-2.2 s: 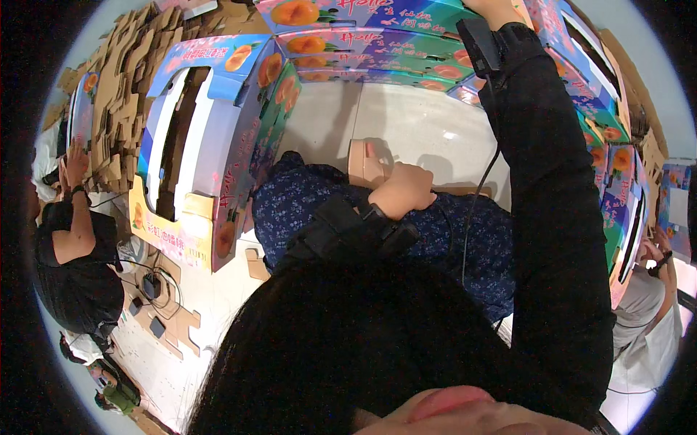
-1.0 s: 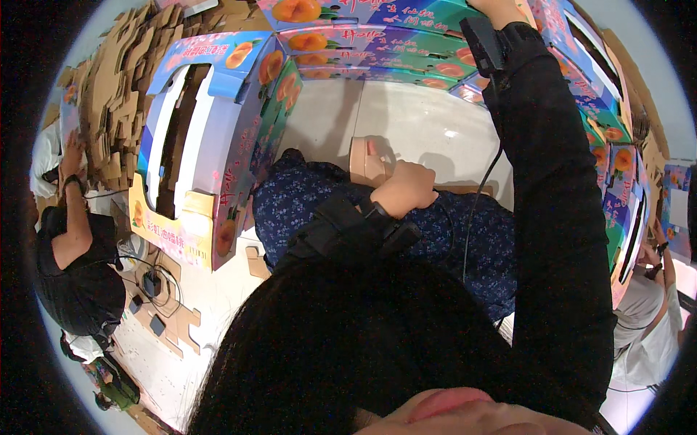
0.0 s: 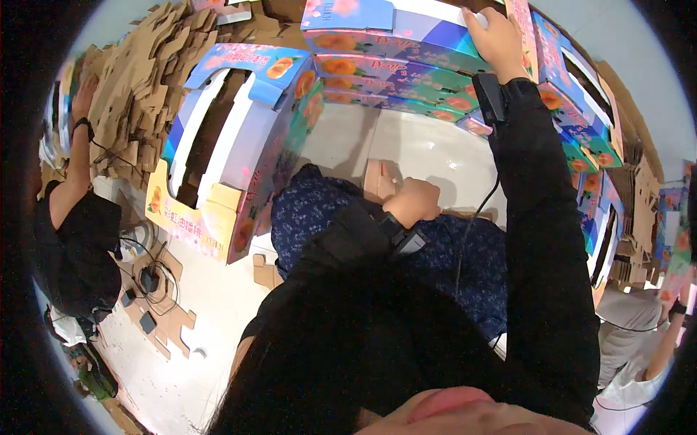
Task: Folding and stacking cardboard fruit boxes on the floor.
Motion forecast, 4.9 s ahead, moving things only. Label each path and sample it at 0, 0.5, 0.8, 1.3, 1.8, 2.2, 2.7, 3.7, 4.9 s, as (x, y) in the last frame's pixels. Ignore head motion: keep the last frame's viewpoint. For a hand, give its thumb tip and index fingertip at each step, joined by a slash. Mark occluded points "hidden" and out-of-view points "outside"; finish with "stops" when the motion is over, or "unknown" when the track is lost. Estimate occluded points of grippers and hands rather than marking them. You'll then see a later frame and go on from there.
colorful peach carton with blue and yellow ends: (223, 147) (223, 147) (223, 147) (223, 147) (223, 147) (223, 147) (220, 141) (262, 168) (355, 176)
left hand: (434, 209)/(427, 200) (440, 212)/(427, 201) (440, 202)/(431, 190) (440, 159)/(436, 156) (428, 145)/(415, 142) (259, 140)/(212, 120) (265, 149)/(213, 126) (312, 214)/(258, 207) (335, 234)/(352, 222)
right hand: (467, 13)/(483, 16) (467, 21)/(451, 7) (465, 15)/(463, 10) (493, 73)/(494, 58) (463, 203)/(465, 202) (446, 224)/(447, 218) (447, 227)/(448, 219) (443, 226)/(444, 219) (442, 247)/(441, 195)

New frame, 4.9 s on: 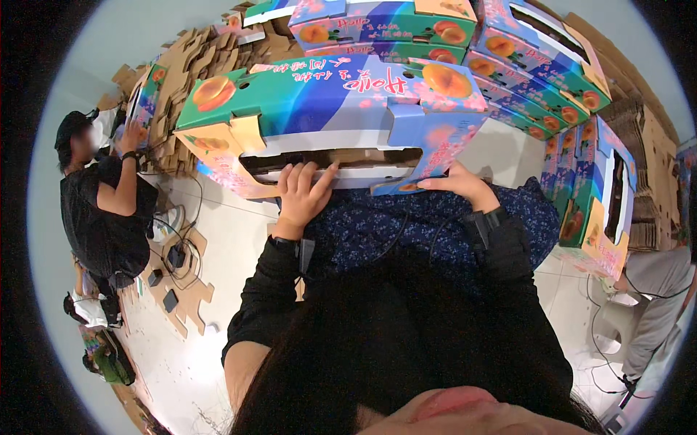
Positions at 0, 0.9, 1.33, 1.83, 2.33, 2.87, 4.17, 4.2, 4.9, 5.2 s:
colorful peach carton with blue and yellow ends: (332, 125) (336, 124) (372, 95) (560, 129) (481, 119) (463, 135) (478, 152) (488, 137) (652, 204) (623, 190)
left hand: (325, 183)/(333, 164) (356, 193)/(352, 158) (350, 196)/(314, 177) (374, 186)/(350, 150) (431, 235)/(429, 180) (361, 187)/(365, 156) (301, 144)/(368, 135) (293, 143)/(362, 129) (301, 140)/(362, 133) (303, 141)/(358, 135)
right hand: (421, 188)/(420, 147) (395, 123)/(385, 59) (456, 136)/(482, 68) (583, 181)/(568, 154) (540, 186)/(519, 160) (551, 186)/(536, 161) (580, 248)/(592, 244) (578, 254)/(595, 253) (639, 298)/(639, 275) (629, 262)/(626, 254)

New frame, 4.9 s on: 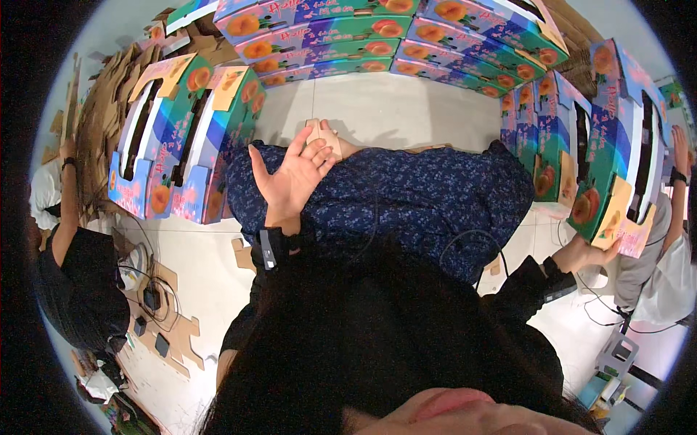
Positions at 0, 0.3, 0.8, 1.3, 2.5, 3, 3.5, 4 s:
colorful peach carton with blue and yellow ends: (621, 152) (589, 140) stops
colorful peach carton with blue and yellow ends: (156, 136) (156, 136) (156, 136) (156, 136) (148, 142) (164, 148) (177, 137) (170, 137)
left hand: (248, 147)/(312, 126) (250, 149)/(309, 129) (247, 148)/(298, 127) (136, 201)/(132, 212) (160, 211)/(152, 220) (188, 219)/(146, 227) (173, 206)/(153, 204) (147, 214)/(157, 202)
right hand: (622, 241)/(617, 219) (604, 208)/(600, 200) (608, 207)/(617, 223) (499, 134)/(512, 119) (492, 136)/(500, 125) (492, 133)/(496, 125) (487, 136)/(490, 128) (484, 136)/(486, 129)

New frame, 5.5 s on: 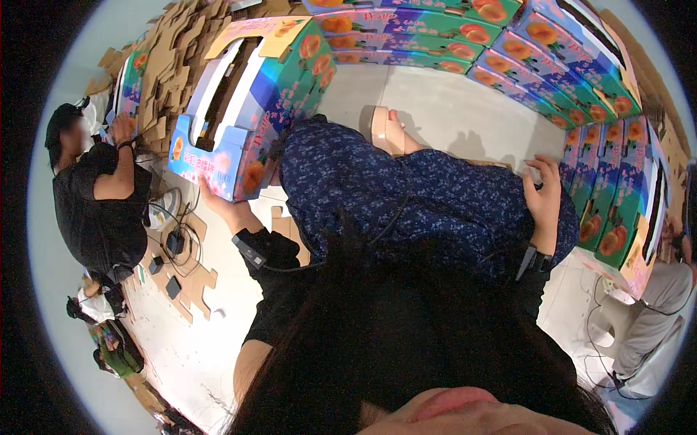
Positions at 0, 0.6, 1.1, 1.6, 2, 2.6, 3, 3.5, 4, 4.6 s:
colorful peach carton with blue and yellow ends: (419, 5) (419, 5) (419, 5) (419, 5) (419, 5) (419, 5) (419, 5) (419, 5) outside outside
left hand: (200, 176)/(207, 157) (173, 162)/(149, 183) (244, 111)/(219, 99) (296, 71)/(257, 49) (420, 107)/(415, 97) (422, 132)/(411, 118) (424, 120)/(412, 110) (421, 113)/(409, 110) (425, 120)/(414, 117) (435, 143)/(422, 142)
right hand: (528, 172)/(531, 162) (517, 178)/(522, 165) (509, 186)/(516, 169) (506, 185)/(511, 171) (508, 180)/(513, 171) (517, 172)/(519, 166) (553, 47)/(568, 28) outside outside outside

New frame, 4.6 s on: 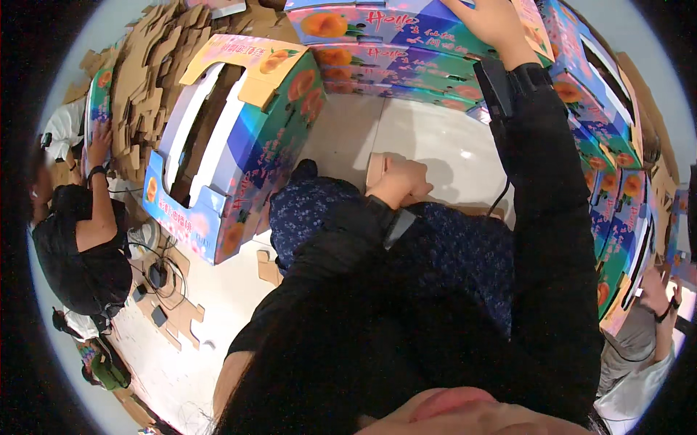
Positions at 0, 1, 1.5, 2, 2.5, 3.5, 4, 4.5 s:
colorful peach carton with blue and yellow ends: (414, 20) (415, 18) (416, 19) (417, 21) (415, 21) (449, 39) (532, 127) (555, 184)
left hand: (429, 190)/(415, 185) (429, 190)/(416, 185) (430, 190)/(418, 180) (428, 190)/(417, 180) (431, 191)/(418, 179) (434, 162)/(425, 150) (362, 100)/(394, 104) (423, 173)/(436, 148)
right hand: outside outside outside outside outside (444, 67)/(483, 62) (528, 227)/(568, 231) (531, 257)/(562, 265)

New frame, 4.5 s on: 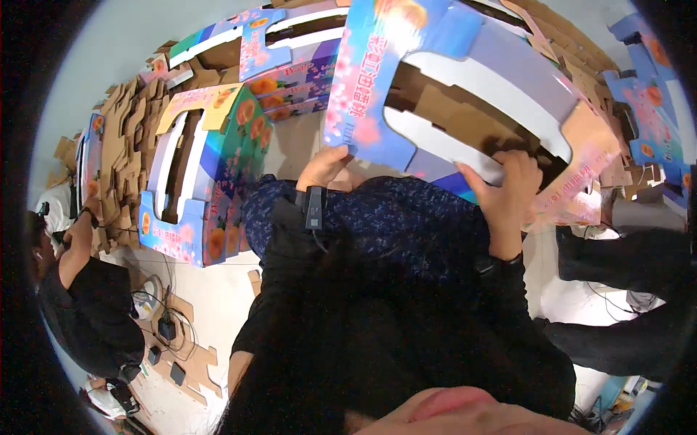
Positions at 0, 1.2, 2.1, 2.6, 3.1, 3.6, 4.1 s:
colorful peach carton with blue and yellow ends: (468, 109) (551, 100) (587, 148) (585, 140) stops
left hand: (345, 138)/(358, 123) (306, 109)/(360, 104) (339, 112)/(373, 119) (360, 126)/(385, 134) (362, 128)/(380, 134) (367, 126)/(381, 131) (372, 134)/(382, 140)
right hand: (465, 164)/(497, 156) (593, 200)/(587, 183) (605, 207)/(597, 192) (611, 200)/(614, 203) (429, 116)/(427, 84) (401, 152)/(395, 135) (388, 203)/(385, 191)

